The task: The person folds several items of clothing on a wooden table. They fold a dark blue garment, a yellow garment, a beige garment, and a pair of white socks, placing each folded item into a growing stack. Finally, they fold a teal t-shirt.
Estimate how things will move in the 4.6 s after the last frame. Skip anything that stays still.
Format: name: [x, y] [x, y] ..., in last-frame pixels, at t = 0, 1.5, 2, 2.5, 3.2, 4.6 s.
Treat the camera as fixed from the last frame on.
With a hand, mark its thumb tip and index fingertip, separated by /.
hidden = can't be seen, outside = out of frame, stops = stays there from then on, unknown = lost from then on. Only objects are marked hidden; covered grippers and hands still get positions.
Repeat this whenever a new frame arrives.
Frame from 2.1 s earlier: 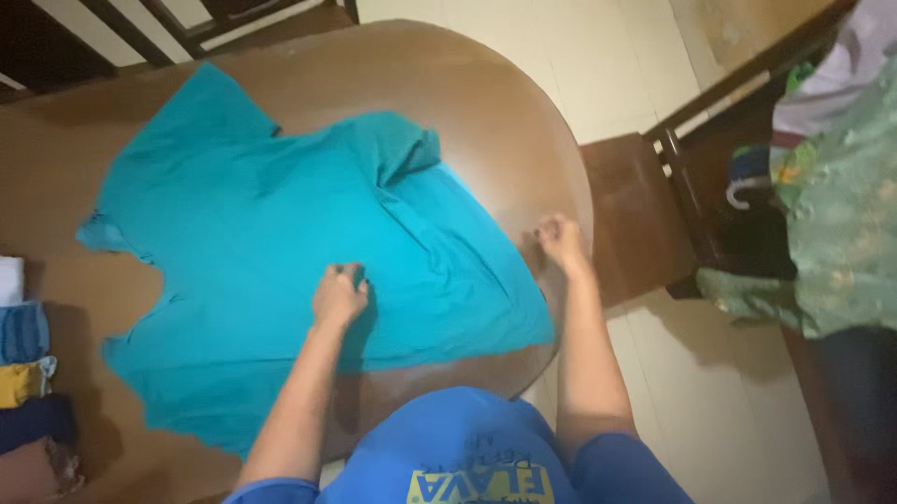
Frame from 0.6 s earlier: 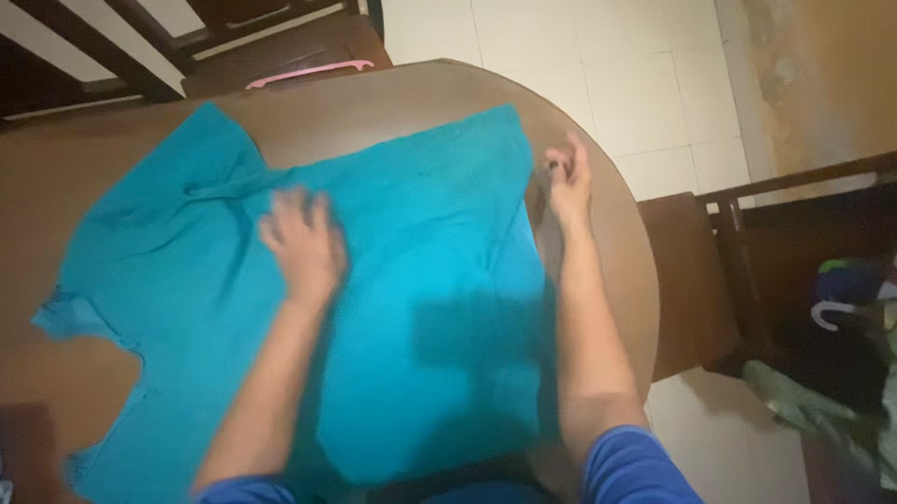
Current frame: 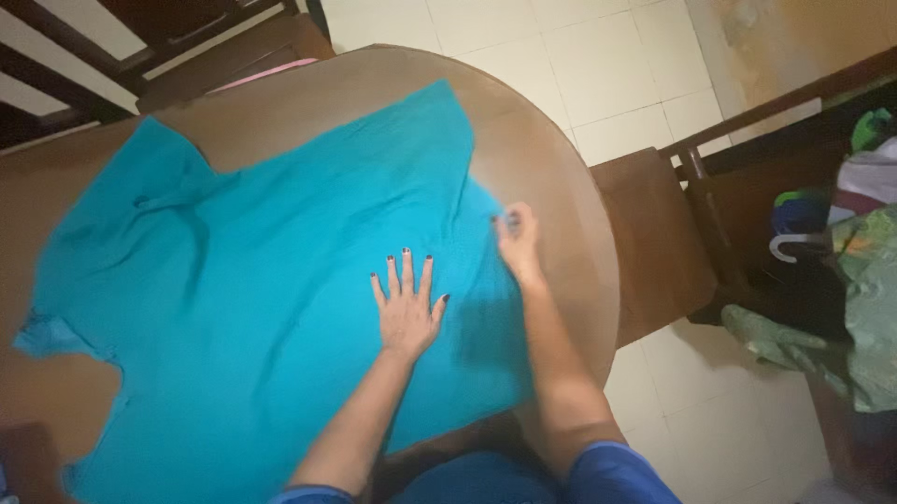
teal t-shirt: [294, 308] [319, 316] [328, 324] [336, 333] [319, 347] [347, 367]
left hand: [444, 297]/[427, 257] [489, 436]/[492, 413] [487, 427]/[490, 418] [456, 427]/[464, 416] [242, 470]/[211, 462] [240, 405]/[190, 401]
right hand: [497, 216]/[505, 213] [559, 318]/[559, 315] [585, 363]/[586, 355] [603, 382]/[608, 386] [448, 379]/[449, 373] [513, 321]/[515, 304]

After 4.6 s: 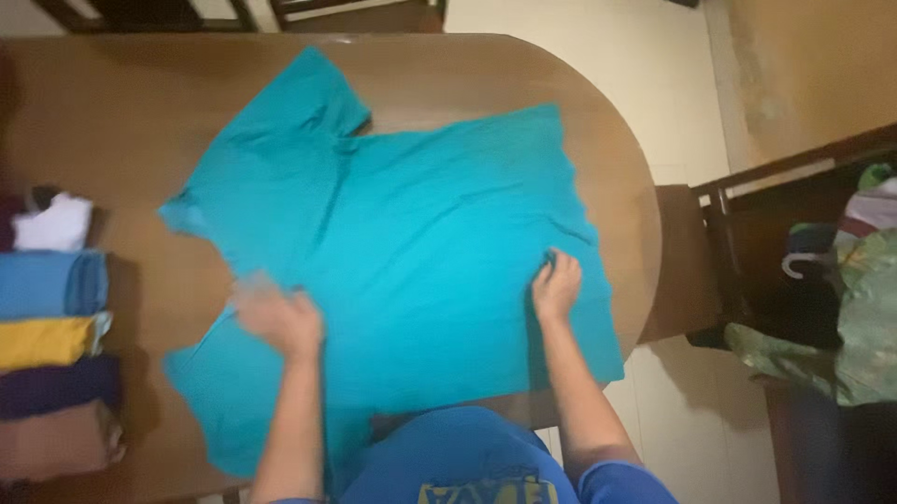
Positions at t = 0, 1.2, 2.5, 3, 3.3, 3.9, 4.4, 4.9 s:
teal t-shirt: [399, 273] [401, 248] [385, 259] [372, 256] [377, 262] [376, 275] [382, 274] [391, 275]
left hand: [297, 289]/[257, 273] [351, 178]/[336, 155] [211, 169]/[218, 178] [177, 148]/[167, 159] [189, 194]/[171, 194] [291, 292]/[255, 266] [359, 323]/[336, 292] [404, 375]/[386, 342]
right hand: [546, 263]/[550, 249] [552, 115]/[558, 101] [373, 173]/[378, 138] [375, 168]/[388, 132] [375, 164]/[388, 129] [412, 275]/[416, 236] [572, 301]/[599, 278] [595, 332]/[622, 313]

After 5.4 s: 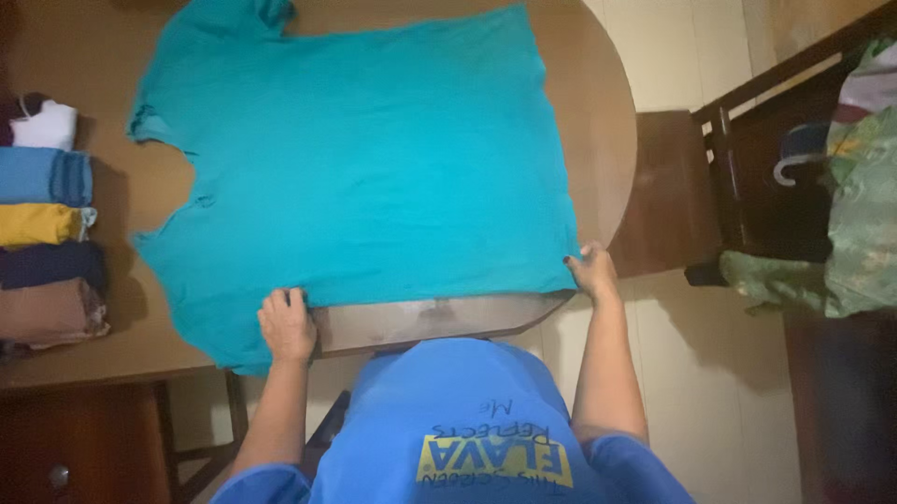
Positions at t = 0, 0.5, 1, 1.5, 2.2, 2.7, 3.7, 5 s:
teal t-shirt: [357, 168] [363, 150] [355, 131] [339, 124] [333, 130] [351, 137] [339, 119] [359, 109]
left hand: [303, 304]/[299, 293] [258, 277]/[259, 257] [264, 184]/[257, 166] [391, 209]/[387, 170] [174, 199]/[179, 193] [212, 227]/[222, 233] [175, 223]/[156, 211] [210, 108]/[197, 87]
right hand: [567, 259]/[582, 251] [591, 232]/[583, 216] [564, 140]/[575, 153] [443, 176]/[450, 141] [297, 229]/[311, 201] [296, 146]/[302, 124] [339, 180]/[340, 152] [330, 117]/[335, 107]

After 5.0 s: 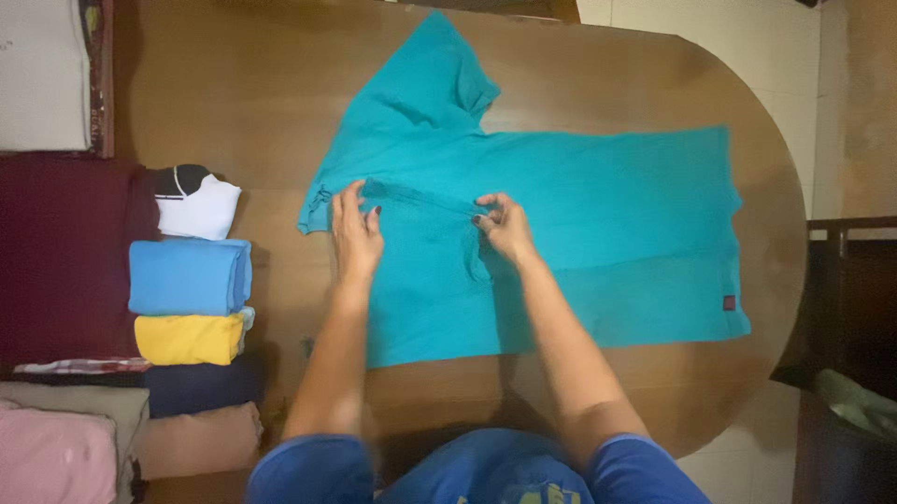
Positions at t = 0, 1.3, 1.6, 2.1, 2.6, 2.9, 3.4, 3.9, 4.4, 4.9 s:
teal t-shirt: [526, 231] [518, 234] [519, 233] [523, 239] [523, 252] [504, 240] [511, 247] [517, 283] [504, 272] [520, 277]
left hand: [369, 210]/[362, 189] [342, 262]/[353, 260] [335, 267]/[342, 261] [341, 279]/[323, 256] [417, 333]/[404, 295] [439, 351]/[460, 330] [425, 348]/[450, 318] [511, 347]/[522, 319] [510, 261]/[506, 228] [498, 190]/[487, 171]
right hand: [476, 218]/[480, 206] [482, 290]/[484, 289] [466, 265]/[479, 248] [468, 266]/[473, 239] [537, 304]/[554, 276] [650, 313]/[681, 301] [674, 331]/[702, 322] [659, 313]/[691, 296] [682, 235]/[719, 221] [703, 192]/[703, 177]

